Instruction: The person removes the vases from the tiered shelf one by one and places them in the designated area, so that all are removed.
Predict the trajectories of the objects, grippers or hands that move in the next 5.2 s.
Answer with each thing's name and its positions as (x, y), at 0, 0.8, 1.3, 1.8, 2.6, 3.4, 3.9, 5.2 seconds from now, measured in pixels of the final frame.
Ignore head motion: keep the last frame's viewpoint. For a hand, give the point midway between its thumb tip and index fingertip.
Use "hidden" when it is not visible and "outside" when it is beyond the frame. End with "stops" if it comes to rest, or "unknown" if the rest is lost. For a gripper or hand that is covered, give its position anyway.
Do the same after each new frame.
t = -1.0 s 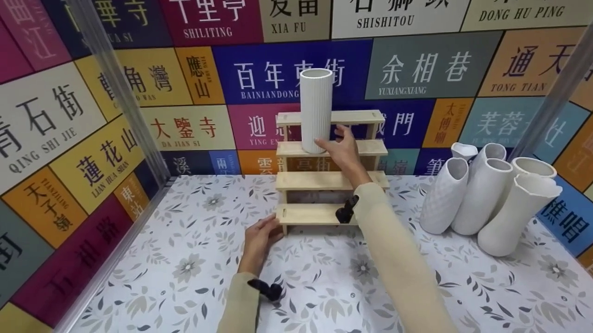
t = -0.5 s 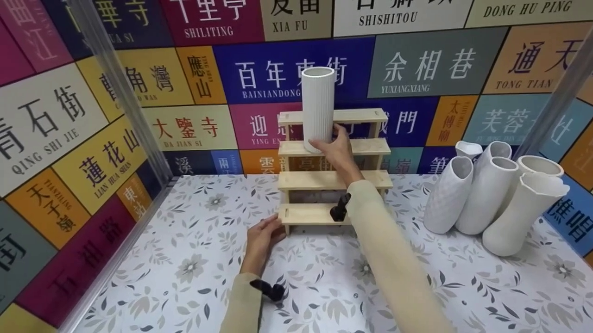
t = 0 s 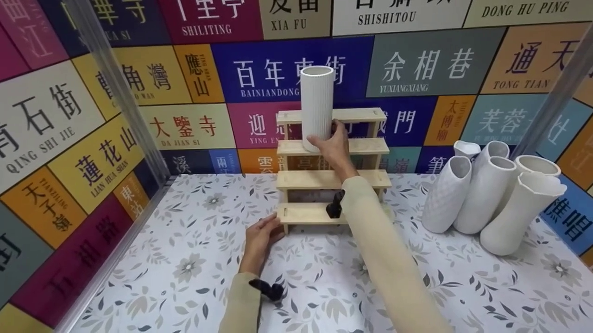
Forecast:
white ribbed cylindrical vase: (317, 108) (319, 112) (335, 121) (357, 144) (405, 175) (442, 195) (457, 204) (474, 217)
right hand: (328, 124) (325, 129) (340, 140) (361, 163) (407, 192) (442, 213) (458, 222) (471, 232)

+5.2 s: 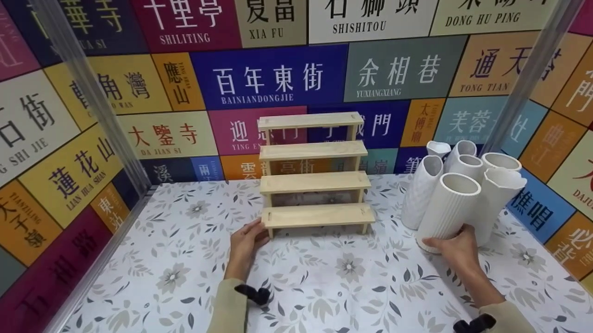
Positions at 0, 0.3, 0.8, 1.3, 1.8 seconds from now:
right hand: (446, 227) (451, 220) (458, 217) stops

